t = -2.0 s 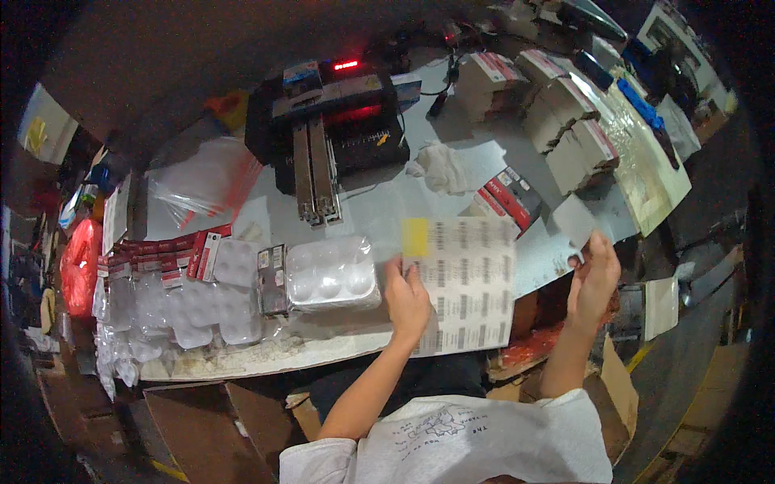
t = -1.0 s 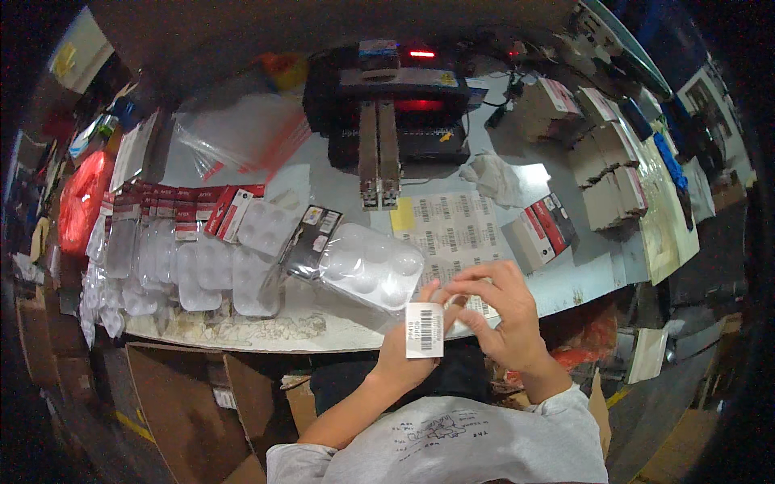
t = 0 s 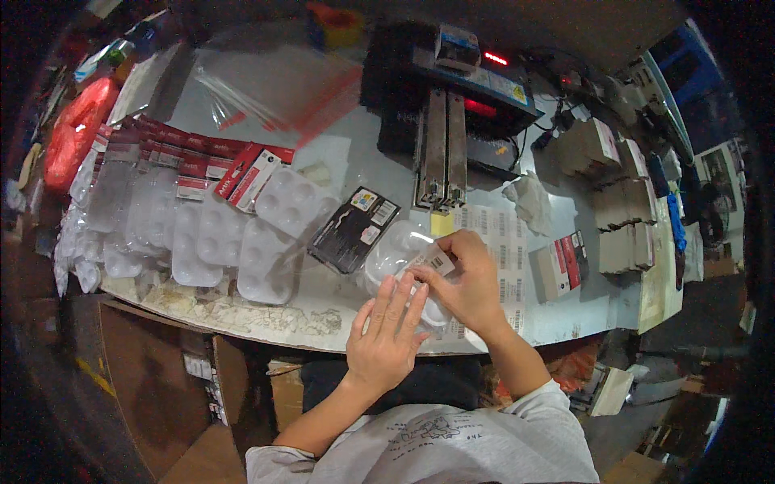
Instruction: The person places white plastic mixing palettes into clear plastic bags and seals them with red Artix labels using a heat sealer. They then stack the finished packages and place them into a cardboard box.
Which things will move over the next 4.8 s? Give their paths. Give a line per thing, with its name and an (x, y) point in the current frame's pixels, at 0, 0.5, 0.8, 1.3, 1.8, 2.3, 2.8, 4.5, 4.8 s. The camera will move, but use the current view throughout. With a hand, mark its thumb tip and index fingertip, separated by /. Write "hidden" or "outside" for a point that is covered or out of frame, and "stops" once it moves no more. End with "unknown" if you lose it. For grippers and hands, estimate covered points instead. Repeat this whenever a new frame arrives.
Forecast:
white barcode sticker: (429, 264) (407, 268) (402, 277) (421, 270) (415, 275) (420, 267) hidden hidden hidden
clear bag of palettes with black header: (381, 254) (370, 252) (367, 256) (382, 256) (382, 255) (381, 250) (245, 320) hidden hidden
stack of red-labelled packaged palettes: hidden hidden hidden hidden hidden hidden hidden (262, 220) (283, 235)
left hand: (424, 330)/(420, 289) (413, 329)/(406, 286) (421, 304)/(376, 238) (435, 309)/(375, 237) (435, 308)/(384, 247) (408, 312)/(403, 283) (300, 389)/(205, 359) (219, 219)/(152, 172) (210, 221)/(143, 173)
right hand: (416, 265)/(438, 249) (423, 254)/(432, 238) (419, 264)/(429, 251) (436, 245)/(438, 243) (429, 253)/(431, 251) (435, 240)/(450, 219) (302, 397)/(278, 373) (308, 212)/(334, 178) (312, 257)/(340, 243)

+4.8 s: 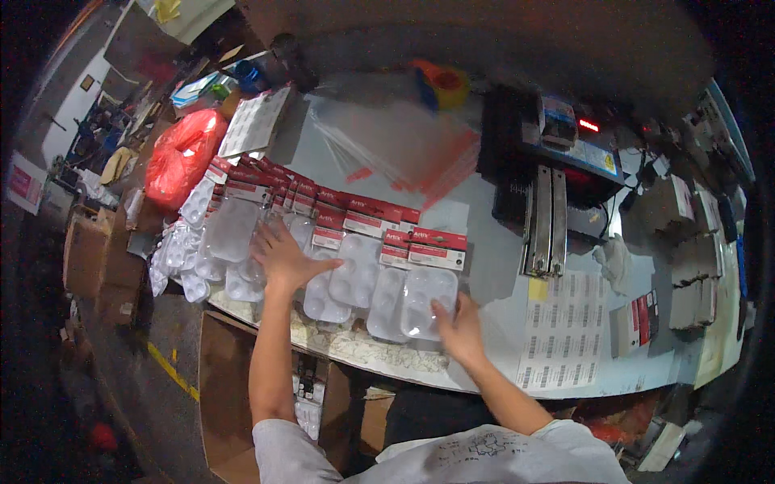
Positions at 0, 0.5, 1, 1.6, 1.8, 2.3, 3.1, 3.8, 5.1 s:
stack of red-labelled packaged palettes: (406, 284) (405, 274) (421, 318) (391, 313) (384, 316) (368, 332) (431, 340) (476, 367) (481, 386)
single red-labelled packaged palette: hidden hidden hidden (425, 256) (416, 263) (446, 245) stops
left hand: (336, 264)/(271, 213) (385, 290)/(345, 259) (425, 350)/(384, 304) (386, 346)/(353, 301) (377, 357)/(343, 315) (370, 391)/(344, 324) (407, 413)/(401, 345) (454, 394)/(449, 367) (456, 400)/(427, 362)
right hand: (430, 306)/(452, 293) (416, 297)/(446, 271) (424, 361)/(458, 288) (400, 352)/(450, 281) (398, 367)/(428, 289) (399, 385)/(399, 304) (483, 419)/(510, 315) (499, 403)/(497, 360) (505, 420)/(506, 400)

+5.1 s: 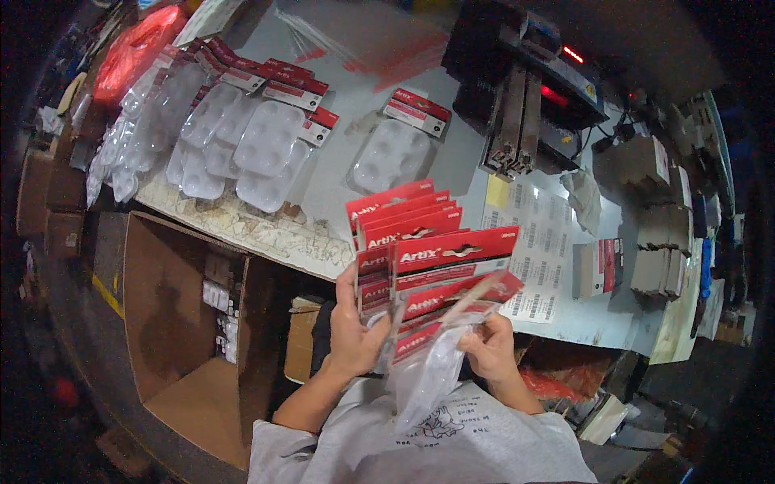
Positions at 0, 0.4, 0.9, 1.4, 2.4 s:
stack of red-labelled packaged palettes: (426, 296) (434, 302) (428, 322) (436, 237) (429, 153)
left hand: (395, 310)/(362, 257) (393, 312)/(374, 274) (418, 414)/(414, 318) (409, 299)/(423, 216) (427, 160)/(407, 138)
right hand: (454, 345)/(455, 322) (453, 352)/(480, 290) (434, 402)/(425, 346) (438, 309)/(451, 210) (430, 165)/(426, 164)

